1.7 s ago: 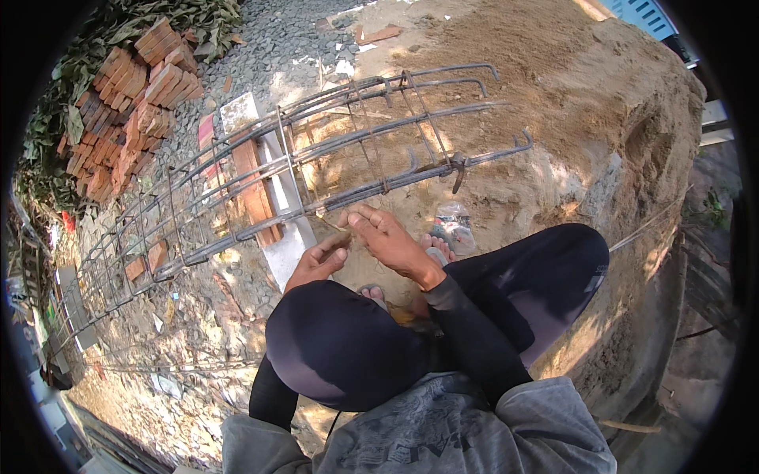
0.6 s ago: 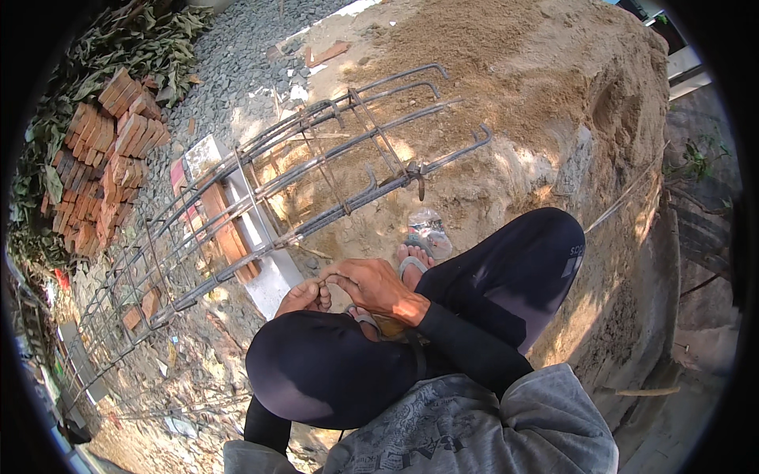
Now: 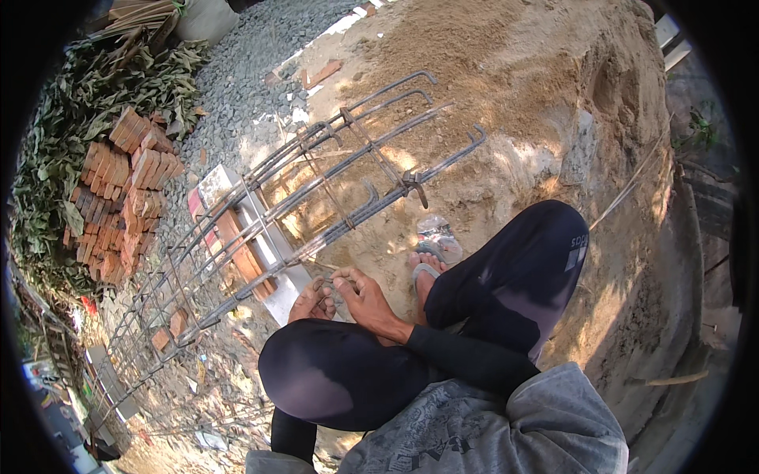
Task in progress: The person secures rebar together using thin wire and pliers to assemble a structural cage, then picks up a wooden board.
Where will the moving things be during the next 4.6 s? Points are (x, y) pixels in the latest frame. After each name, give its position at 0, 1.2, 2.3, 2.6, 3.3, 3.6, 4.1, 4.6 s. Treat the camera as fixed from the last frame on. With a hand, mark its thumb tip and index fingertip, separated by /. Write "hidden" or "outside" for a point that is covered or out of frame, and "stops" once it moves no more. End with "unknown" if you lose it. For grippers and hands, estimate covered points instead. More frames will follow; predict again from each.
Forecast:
short thin tie wire: (328, 281) (337, 284) (296, 262) (291, 264) (302, 258) (299, 255) stops
left hand: (310, 289)/(318, 280) (321, 295)/(326, 283) (290, 264)/(284, 267) (292, 262)/(286, 270) (298, 260)/(297, 259) (297, 256)/(295, 259) (299, 257)/(298, 251) (300, 256)/(301, 250)
right hand: (336, 283)/(332, 279) (354, 282)/(351, 278) (469, 111)/(491, 127) (470, 107)/(481, 124) (487, 99)/(499, 111) (380, 116)/(375, 108) (296, 225)/(297, 217) (297, 245)/(301, 238)

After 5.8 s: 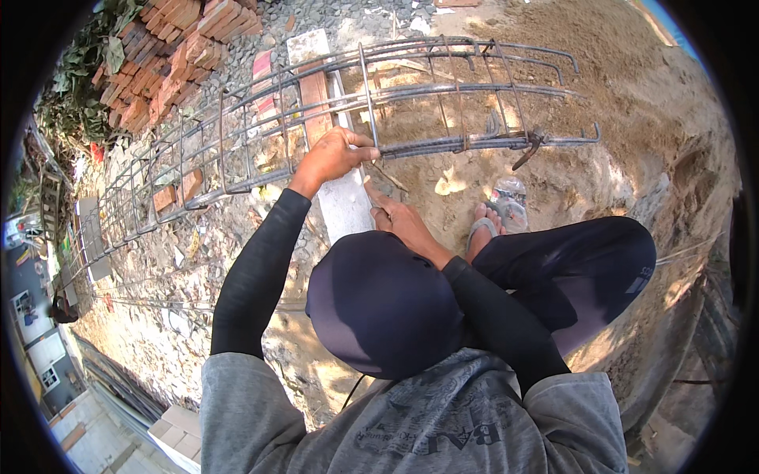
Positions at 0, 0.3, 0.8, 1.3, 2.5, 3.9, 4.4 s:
short thin tie wire: (372, 172) (376, 165) (376, 167) hidden hidden (386, 160) (375, 159)
left hand: (377, 156)/(373, 152) (378, 158)/(375, 156) (382, 156)/(374, 153) (395, 153)/(386, 145) (392, 140)/(384, 139) (381, 150)/(371, 157) (377, 153)/(371, 155)
right hand: (377, 210)/(368, 190) (377, 193)/(371, 169) (375, 187)/(375, 165) (405, 159)/(408, 150) (370, 122)/(388, 114) (395, 173)/(394, 163) (382, 161)/(374, 168)

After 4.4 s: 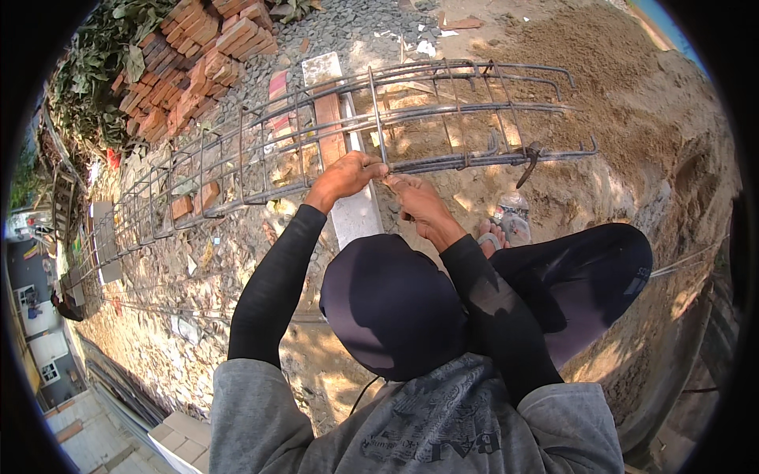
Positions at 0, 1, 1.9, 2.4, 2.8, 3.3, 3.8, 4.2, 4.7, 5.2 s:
metal pliers: (528, 167) (536, 172) (407, 216) (400, 210) (401, 210) (404, 209) (409, 212) (416, 219) stops
right hand: (393, 175)/(385, 182) (535, 146)/(549, 145) (399, 238)/(401, 235) (389, 228)/(394, 224) (389, 221)/(388, 226) (389, 214)/(386, 228) (405, 235)/(420, 219) (413, 223)/(403, 228) (407, 236)/(414, 225) (410, 237)/(409, 226)

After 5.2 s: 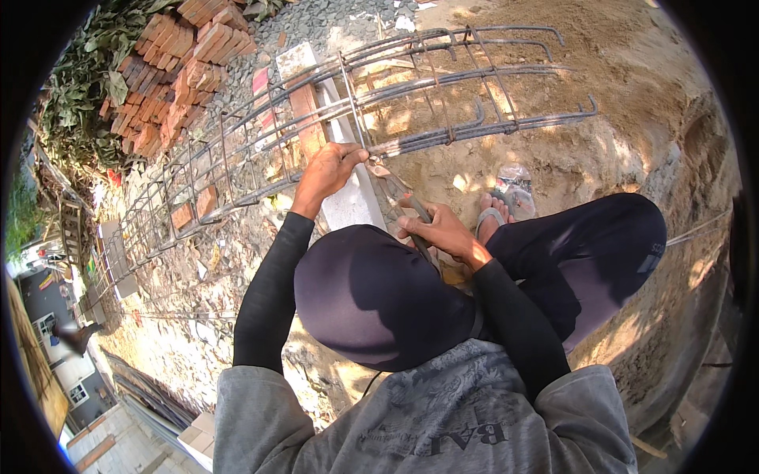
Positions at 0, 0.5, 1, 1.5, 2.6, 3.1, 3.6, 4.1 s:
metal pliers: (401, 198) (415, 190) (397, 194) (388, 204) (403, 197) (407, 193) (404, 206) (403, 203)
left hand: (365, 150)/(360, 156) (370, 151)/(365, 153) (357, 154)/(350, 163) (348, 151)/(345, 164) (367, 153)/(361, 157) (367, 153)/(363, 154) (342, 172)/(350, 173) (376, 168)/(387, 163)
right hand: (400, 221)/(402, 209) (405, 219)/(420, 209) (403, 228)/(419, 201) (389, 219)/(385, 235) (406, 228)/(416, 209) (410, 213)/(414, 217) (415, 227)/(403, 210) (411, 230)/(402, 205)

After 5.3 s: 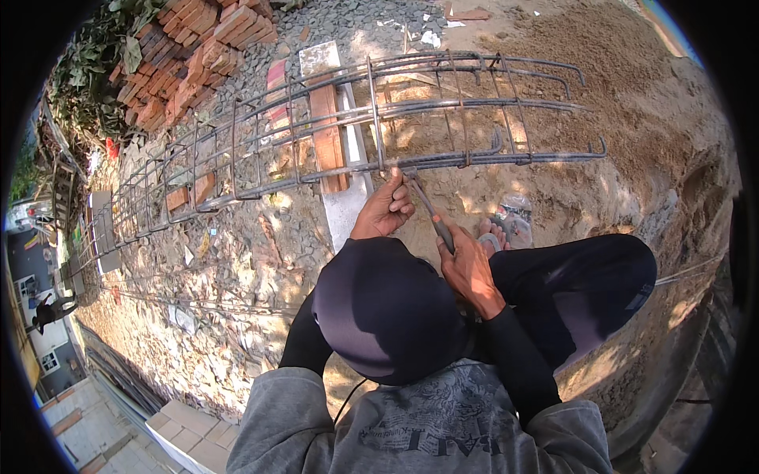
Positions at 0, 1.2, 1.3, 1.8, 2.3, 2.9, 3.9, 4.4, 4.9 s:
metal pliers: (434, 217) (426, 232) (428, 232) (405, 213) (404, 218) (406, 212) (423, 190) (441, 227) (477, 227)
left hand: (391, 169)/(403, 182) (350, 150)/(352, 146) (350, 167)/(354, 162) (378, 206)/(384, 196) (379, 211)/(381, 197) (387, 217)/(384, 195) (406, 195)/(410, 192) (394, 216)/(397, 207) (375, 176)/(368, 159)
right hand: (444, 244)/(440, 210) (433, 263)/(434, 238) (433, 262)/(434, 237) (409, 246)/(407, 216) (404, 243)/(407, 214) (413, 235)/(425, 232) (446, 196)/(448, 188) (438, 245)/(437, 238) (475, 258)/(476, 236)

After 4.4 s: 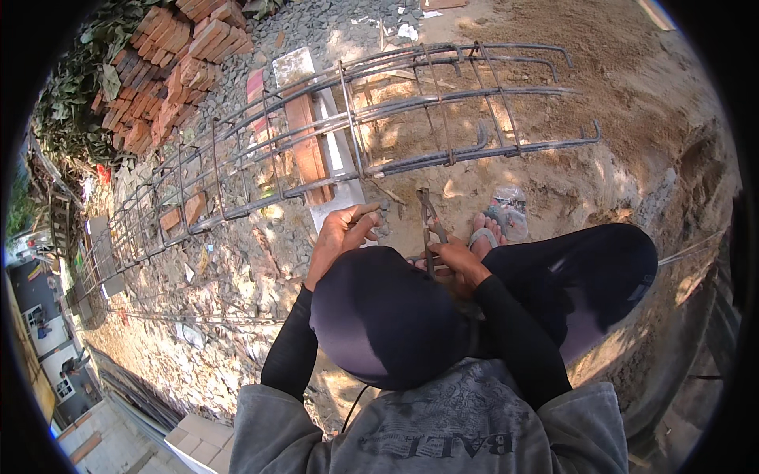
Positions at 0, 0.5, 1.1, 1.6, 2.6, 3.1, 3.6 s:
metal pliers: (432, 225) (468, 223) (454, 233) (389, 128) (293, 200) (272, 218) (250, 262)
bundle of long thin wires: hidden hidden hidden (667, 376) (641, 295) hidden hidden
left hand: (380, 222)/(383, 212) (356, 183)/(347, 167) (345, 185)/(336, 166) (352, 76)/(402, 85) (254, 169)/(272, 163) (261, 162)/(286, 163) (271, 239)/(292, 251)
right hand: (430, 244)/(429, 236) (468, 256)/(468, 233) (455, 259)/(454, 229) (642, 287)/(684, 228) (628, 326)/(621, 325) unknown

